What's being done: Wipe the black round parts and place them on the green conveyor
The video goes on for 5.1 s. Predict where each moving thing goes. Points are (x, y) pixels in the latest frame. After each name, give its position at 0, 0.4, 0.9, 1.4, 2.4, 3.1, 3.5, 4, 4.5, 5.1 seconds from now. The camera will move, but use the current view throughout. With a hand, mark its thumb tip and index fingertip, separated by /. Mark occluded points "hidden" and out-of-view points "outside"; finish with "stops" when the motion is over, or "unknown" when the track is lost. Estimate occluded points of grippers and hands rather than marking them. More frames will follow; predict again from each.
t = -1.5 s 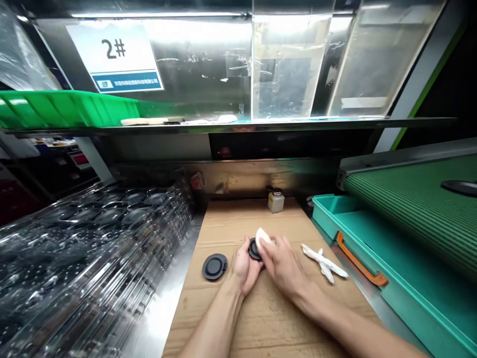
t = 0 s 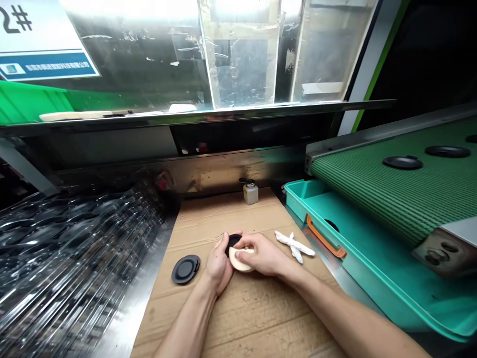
white wiping pad: (239, 259) (238, 235) (249, 233) (235, 238) (242, 232) (242, 230) (253, 234) (250, 251) (238, 242) (250, 232)
left hand: (231, 233)/(241, 231) (228, 234)/(237, 232) (227, 234)/(238, 231) (233, 233)/(242, 230) (232, 235)/(242, 233) (232, 235)/(241, 232) (230, 234)/(238, 232) (236, 235)/(243, 231) (235, 235)/(242, 233) (239, 248)/(239, 237)
right hand: (240, 252)/(236, 251) (239, 241)/(236, 236) (251, 233)/(248, 226) (240, 239)/(238, 229) (244, 235)/(242, 231) (246, 234)/(244, 226) (256, 228)/(253, 224) (254, 242)/(250, 242) (242, 236)/(240, 235) (255, 233)/(252, 228)

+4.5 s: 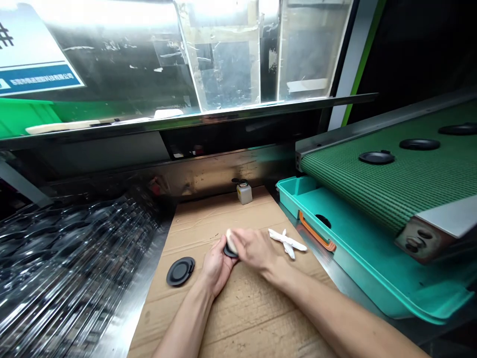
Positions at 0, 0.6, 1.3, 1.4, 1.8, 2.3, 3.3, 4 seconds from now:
black round plastic part: (230, 250) (228, 246) (231, 260) (228, 253) (232, 252) (234, 253) stops
white wiping pad: (230, 241) (243, 230) (248, 233) (250, 234) (249, 233) stops
left hand: (228, 235)/(235, 231) (231, 247)/(231, 236) (227, 260)/(241, 254) (224, 259)/(235, 252) (225, 258)/(233, 264) (245, 249)/(244, 252) (243, 251)/(241, 247) (230, 264)/(235, 268)
right hand: (234, 235)/(232, 234) (248, 231)/(245, 227) (251, 229)/(249, 225) stops

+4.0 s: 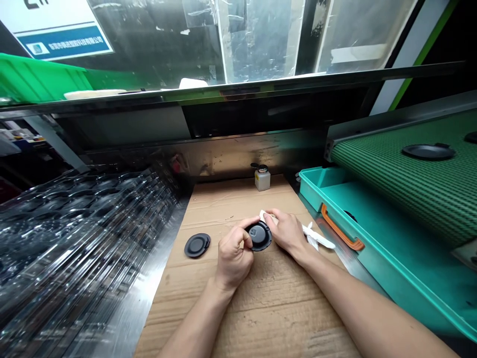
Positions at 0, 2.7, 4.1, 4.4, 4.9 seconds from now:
black round plastic part: (258, 236) (211, 205) stops
black round plastic part: (428, 151) (406, 135) (246, 222) (245, 221) (241, 223)
white wiping pad: (263, 216) hidden (239, 227) (240, 226) (253, 226)
left hand: (244, 246)/(251, 250) (434, 124)/(400, 129) (238, 215)/(248, 213) (238, 215)/(249, 213) (236, 214)/(245, 211)

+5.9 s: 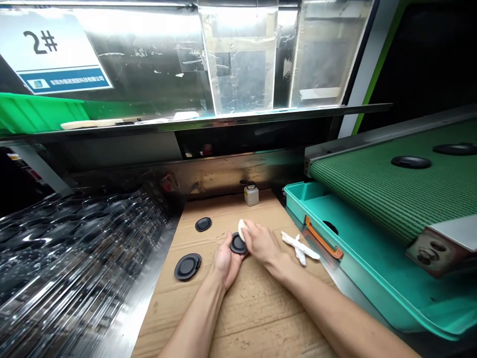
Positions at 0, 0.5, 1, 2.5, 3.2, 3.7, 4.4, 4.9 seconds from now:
black round plastic part: (238, 244) (239, 242) (237, 243) (250, 247) (239, 266) (188, 267) (176, 280) hidden
black round plastic part: (411, 162) (411, 162) (411, 162) (411, 162) (411, 162) (411, 162) (411, 162) (401, 162)
stack of black round parts: (188, 266) (188, 266) (188, 266) (188, 266) (188, 266) (193, 270) (178, 281) hidden
white wiping pad: (242, 230) (245, 227) (241, 230) (254, 228) (252, 235) (253, 236) (253, 233) hidden
left hand: (234, 234)/(244, 232) (234, 234)/(242, 232) (231, 234)/(242, 231) (263, 258)/(242, 222) (250, 277)/(245, 255) (177, 284)/(199, 245) (190, 282)/(191, 253) (429, 152)/(402, 146)
right hand: (242, 236)/(241, 229) (243, 236)/(243, 232) (242, 238)/(242, 229) (257, 229)/(256, 226) (256, 232)/(256, 228) stops

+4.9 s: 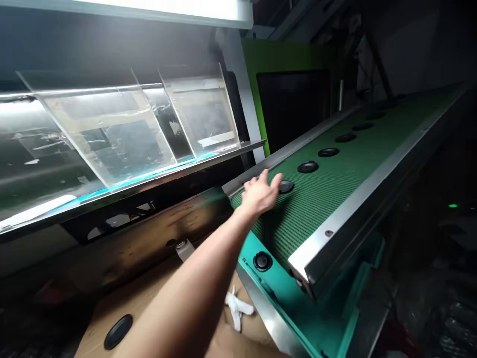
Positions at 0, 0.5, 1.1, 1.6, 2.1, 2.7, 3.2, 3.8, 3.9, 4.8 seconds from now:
black round plastic part: (285, 186) (204, 253) (148, 357) (164, 345) (162, 345) (166, 342) (168, 340) outside (167, 342) (162, 354)
white wiping pad: hidden hidden (148, 352) (156, 331) (168, 313) (167, 349) (161, 329) (149, 353) (158, 327) (148, 355)
left hand: (285, 183)/(275, 177) (212, 261)/(200, 237) (138, 350)/(146, 342) (142, 343)/(161, 325) (142, 343)/(156, 329) (147, 341)/(160, 330) (148, 340)/(161, 327) (149, 340)/(164, 325) stops

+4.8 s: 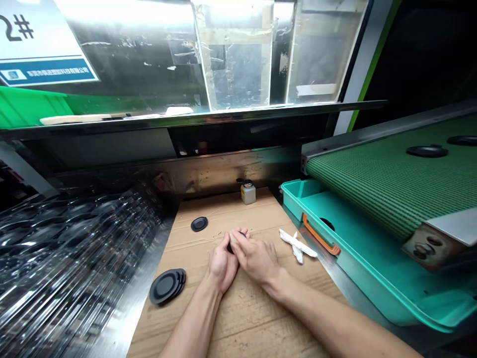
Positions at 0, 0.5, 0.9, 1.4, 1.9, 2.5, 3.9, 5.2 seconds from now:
black round plastic part: (233, 245) (234, 240) (229, 240) (242, 241) (234, 235) (233, 242) (238, 253) (251, 256)
white wiping pad: (233, 239) (249, 224) (248, 229) (248, 226) (247, 228) (238, 241) (243, 242) (243, 242)
rolled white cloth: (298, 244) (298, 244) (298, 244) (298, 244) (298, 244) (298, 244) (282, 244) (272, 264)
left hand: (230, 231)/(240, 226) (226, 231)/(236, 228) (222, 231)/(230, 226) (256, 248)/(231, 216) (243, 233)/(241, 225) (227, 231)/(235, 232) (245, 246)/(243, 242) (256, 253)/(258, 253)
right hand: (239, 237)/(238, 224) (253, 222)/(252, 213) (254, 225)/(253, 219) (254, 225)/(252, 220) (253, 222)/(251, 219) (245, 231)/(242, 226) (271, 231)/(271, 235) (257, 247)/(261, 255)

